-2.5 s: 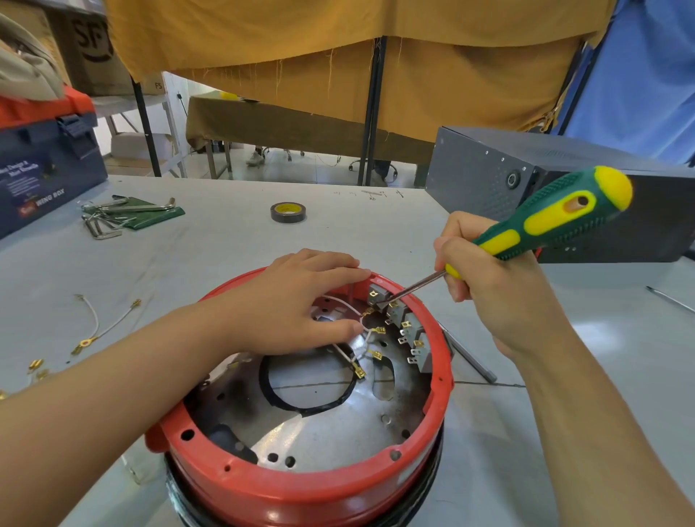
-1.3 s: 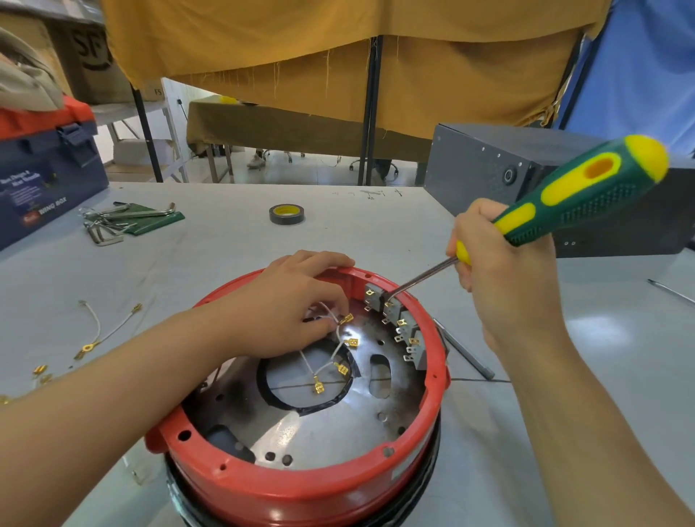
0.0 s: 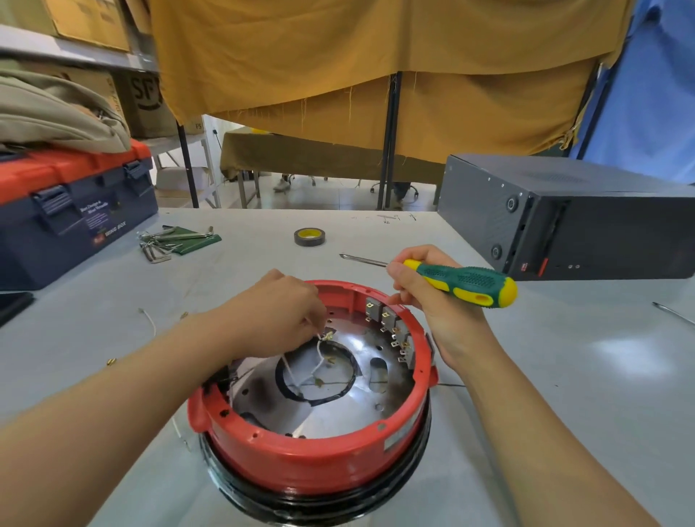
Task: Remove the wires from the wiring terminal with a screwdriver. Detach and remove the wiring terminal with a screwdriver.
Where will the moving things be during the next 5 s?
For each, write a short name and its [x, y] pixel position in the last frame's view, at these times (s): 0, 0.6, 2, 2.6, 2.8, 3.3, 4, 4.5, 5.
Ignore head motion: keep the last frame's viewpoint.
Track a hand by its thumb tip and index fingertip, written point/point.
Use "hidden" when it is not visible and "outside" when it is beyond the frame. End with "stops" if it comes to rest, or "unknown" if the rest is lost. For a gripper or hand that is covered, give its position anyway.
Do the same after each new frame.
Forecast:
green and yellow screwdriver: [440, 277] [432, 281] [400, 272] [471, 300] [463, 340] [440, 354] [468, 391] stops
round red and black cooker base: [315, 386] [315, 386] [315, 386] [315, 386] [315, 386] [315, 386] [299, 385] [308, 380] [301, 368]
white wires with brass connectors: [315, 353] [302, 298] [108, 384] [110, 377] [110, 377] [110, 377] hidden hidden hidden
left hand: [322, 323]/[330, 329] [290, 270]/[302, 274] [121, 360]/[124, 357] [352, 337]/[336, 278] [341, 340]/[334, 277] [336, 343]/[333, 279] [329, 322]/[325, 272] [348, 325]/[353, 272] [384, 328]/[392, 283]
right hand: [388, 266]/[393, 267] [380, 269]/[386, 267] [381, 283]/[378, 250] [460, 279]/[438, 262] [443, 330]/[449, 306] [426, 343]/[428, 325] [379, 337]/[383, 322] [396, 308]/[393, 314] [410, 318]/[394, 327]

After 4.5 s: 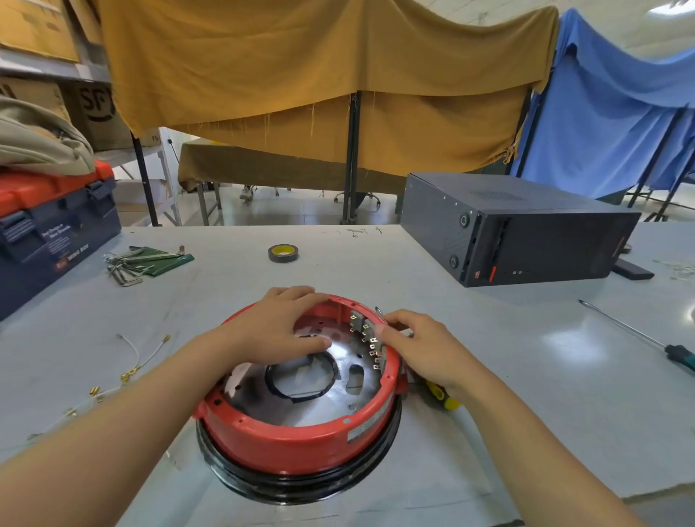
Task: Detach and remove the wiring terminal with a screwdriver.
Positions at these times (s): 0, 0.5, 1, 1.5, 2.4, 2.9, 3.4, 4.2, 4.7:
green and yellow screwdriver: [430, 386] [430, 386] [430, 386] [430, 386] [418, 356] [424, 344] [433, 309] [476, 262] [462, 254]
round red and black cooker base: [300, 389] [293, 379] [298, 378] [307, 370] [310, 368] [309, 370] [314, 353] [307, 345] [302, 347]
left hand: [331, 337]/[332, 288] [363, 337]/[367, 296] [400, 362]/[389, 339] [396, 371]/[393, 341] [399, 373]/[391, 345] [396, 372]/[391, 343] [385, 368]/[393, 336] [375, 368]/[381, 337] [372, 365]/[380, 335]
right hand: [372, 319]/[370, 324] [384, 327]/[371, 336] [388, 343]/[372, 326] [388, 348]/[387, 338] [406, 358]/[413, 341] [412, 343]/[418, 331] [424, 318]/[410, 285] [464, 242]/[453, 262] [451, 233]/[438, 254]

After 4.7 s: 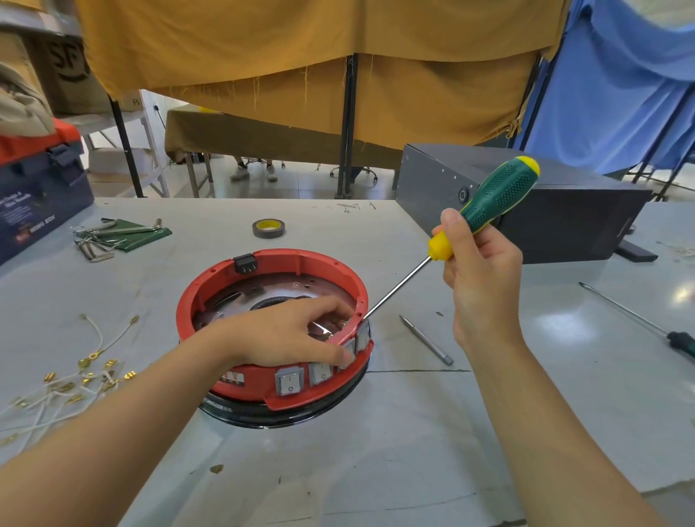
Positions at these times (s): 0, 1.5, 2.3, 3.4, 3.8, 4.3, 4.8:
green and yellow screwdriver: [460, 230] [407, 206] [386, 204] [330, 211] [332, 207] [391, 204] [423, 212]
left hand: [355, 354]/[365, 320] [356, 358]/[357, 321] [356, 354]/[361, 322] [357, 350]/[360, 322] [356, 350]/[361, 319] [366, 360]/[360, 336] [377, 349]/[361, 339]
right hand: [448, 207]/[432, 230] [389, 187]/[387, 191] [368, 184]/[366, 195] [311, 197]/[318, 215] [313, 194]/[318, 213] [374, 181]/[379, 210] [412, 186]/[408, 215]

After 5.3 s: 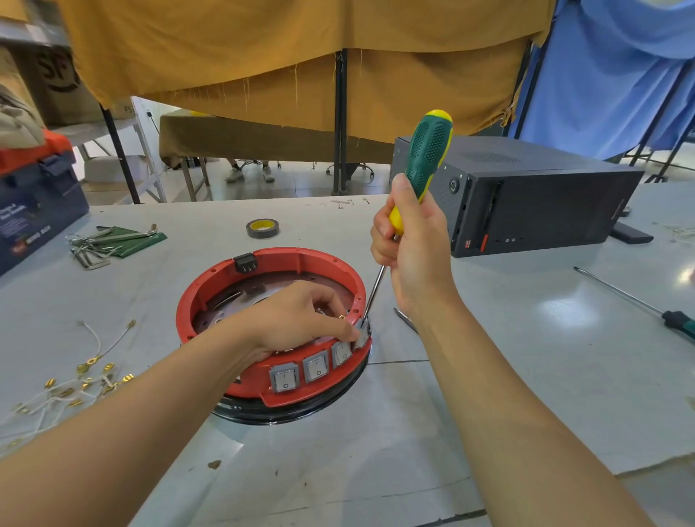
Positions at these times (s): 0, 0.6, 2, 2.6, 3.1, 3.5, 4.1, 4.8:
green and yellow screwdriver: [405, 202] [401, 201] [403, 203] [401, 201] [411, 203] [412, 204] [429, 208] [474, 215]
round red and black cooker base: [273, 331] [274, 332] [278, 333] [281, 332] [280, 333] [279, 334] [281, 332] [293, 345]
left hand: [366, 338]/[344, 332] [363, 333]/[348, 333] [362, 338]/[354, 337] [359, 338]/[353, 337] [357, 353]/[354, 332] [357, 356]/[348, 339] [361, 347]/[350, 334] [352, 278]/[355, 270]
right hand: [394, 178]/[392, 206] [389, 176]/[387, 205] [392, 174]/[389, 205] [389, 176]/[387, 204] [401, 178]/[397, 207] [404, 176]/[399, 208] [420, 178]/[410, 199] [437, 198]/[431, 222]

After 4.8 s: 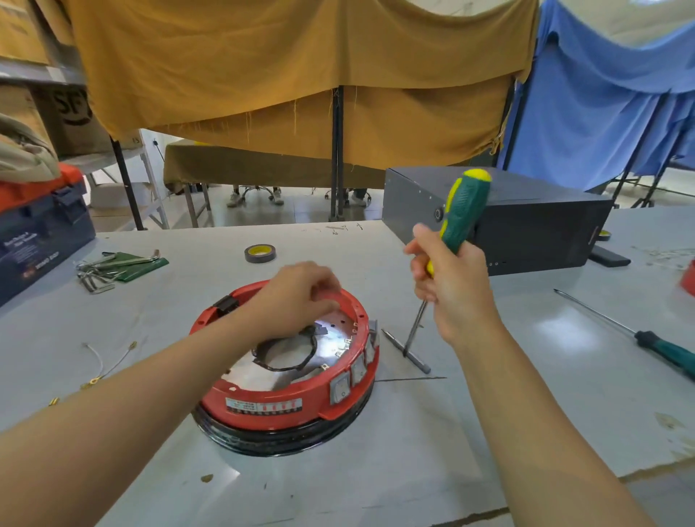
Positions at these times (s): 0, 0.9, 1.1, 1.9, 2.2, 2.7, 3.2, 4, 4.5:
green and yellow screwdriver: [445, 244] [360, 291] [336, 293] [375, 224] [353, 228] [339, 237] [359, 258] [401, 264] [367, 284]
round red and black cooker base: [285, 364] [296, 412] [264, 418] [267, 415] [267, 416] [267, 417] [265, 417] [271, 415] [271, 415]
grey terminal switch block: [372, 331] [372, 331] [372, 331] [372, 331] [372, 331] [372, 331] hidden hidden [247, 275]
left hand: [339, 301]/[342, 294] [317, 308]/[307, 304] [292, 318]/[298, 309] [306, 327]/[302, 320] [306, 326]/[307, 318] [306, 321]/[296, 322] [307, 323]/[304, 322] [347, 331]/[331, 328] [249, 270]/[260, 266]
right hand: [412, 229]/[407, 250] [336, 305]/[347, 311] [311, 306]/[322, 318] [346, 220]/[352, 248] [322, 229]/[337, 251] [309, 241]/[325, 257] [331, 259]/[343, 277] [372, 247]/[382, 277] [332, 279]/[337, 280]

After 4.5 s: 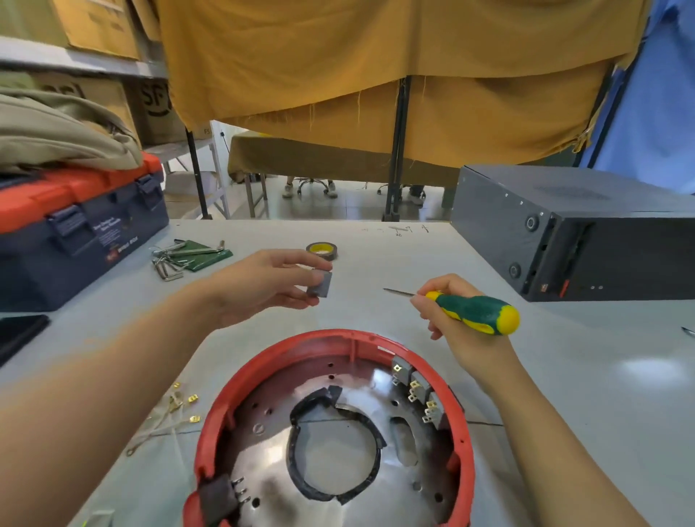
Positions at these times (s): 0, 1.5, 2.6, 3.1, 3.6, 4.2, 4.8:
green and yellow screwdriver: [456, 306] [466, 303] [540, 255] [519, 243] [501, 241] [457, 235] [468, 236]
round red and black cooker base: [335, 446] [335, 446] [315, 443] [315, 442] [314, 442] [314, 441] [309, 443]
grey terminal switch block: [319, 284] [212, 334] stops
left hand: [322, 278]/[332, 273] [338, 328]/[345, 301] [399, 379]/[406, 351] [402, 378]/[404, 353] [399, 377]/[402, 354] [397, 380]/[403, 352] [395, 367]/[404, 354]
right hand: [413, 296]/[419, 298] [422, 290]/[425, 302] [477, 247]/[497, 280] [462, 248]/[502, 272] [442, 252]/[477, 270] [409, 263]/[443, 277] [418, 261]/[449, 276]

